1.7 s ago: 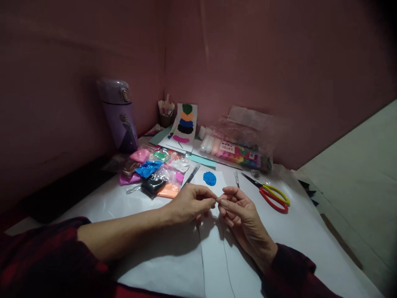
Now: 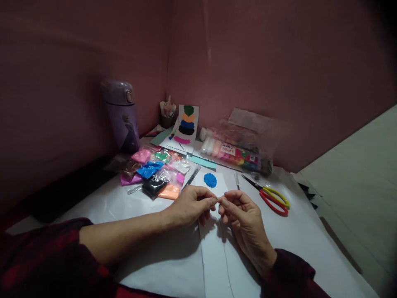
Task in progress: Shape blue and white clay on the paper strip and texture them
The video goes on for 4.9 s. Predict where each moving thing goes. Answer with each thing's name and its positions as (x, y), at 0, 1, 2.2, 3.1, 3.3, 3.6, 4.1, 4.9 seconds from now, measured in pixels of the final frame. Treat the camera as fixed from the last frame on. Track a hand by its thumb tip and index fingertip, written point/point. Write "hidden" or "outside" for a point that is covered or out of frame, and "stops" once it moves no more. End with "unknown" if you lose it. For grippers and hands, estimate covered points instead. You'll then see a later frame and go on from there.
small white clay piece: (218, 199) (217, 201) (217, 202) (213, 205) (211, 204) (207, 203) (201, 201) hidden
left hand: (220, 199)/(217, 207) (223, 200)/(215, 209) (216, 202)/(217, 210) (204, 208)/(205, 213) (203, 203)/(204, 207) (204, 186)/(205, 189) (214, 200)/(213, 196) (215, 189)/(210, 190)
right hand: (222, 199)/(226, 196) (220, 199)/(224, 198) (220, 201)/(224, 200) (215, 206)/(218, 206) (218, 204)/(219, 202) (231, 194)/(226, 194) (230, 193)/(223, 197) (251, 275)/(244, 274)

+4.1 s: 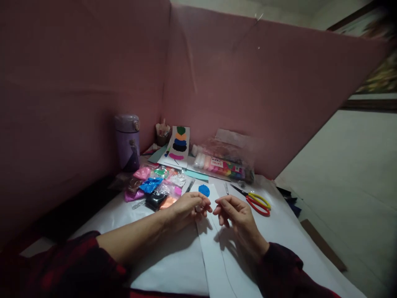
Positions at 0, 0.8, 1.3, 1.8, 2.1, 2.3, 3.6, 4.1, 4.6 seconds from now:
left hand: (209, 205)/(209, 203) (210, 197)/(206, 198) (206, 187)/(202, 189) (194, 203)/(194, 196) unknown
right hand: (221, 198)/(217, 203) (244, 266)/(240, 269) (241, 260)/(235, 267) (232, 251)/(235, 241) (233, 251)/(235, 239) (234, 248)/(236, 237) (245, 244)/(243, 234) unknown

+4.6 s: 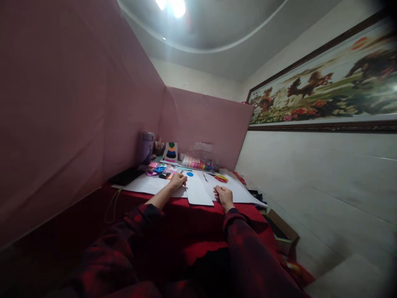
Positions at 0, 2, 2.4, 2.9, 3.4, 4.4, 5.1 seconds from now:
small white clay piece: hidden (192, 189) (194, 240) (199, 238) (204, 234) (202, 200) (201, 177)
left hand: (189, 177)/(187, 176) (193, 173)/(196, 174) (191, 225)/(200, 220) (193, 224)/(209, 223) (205, 234)/(213, 229) (208, 198)/(204, 191) (204, 179)/(200, 182)
right hand: (213, 184)/(213, 184) (209, 195)/(205, 196) (200, 246)/(198, 240) (206, 241)/(200, 241) (209, 234)/(205, 237) (205, 203)/(202, 205) (197, 176)/(199, 174)

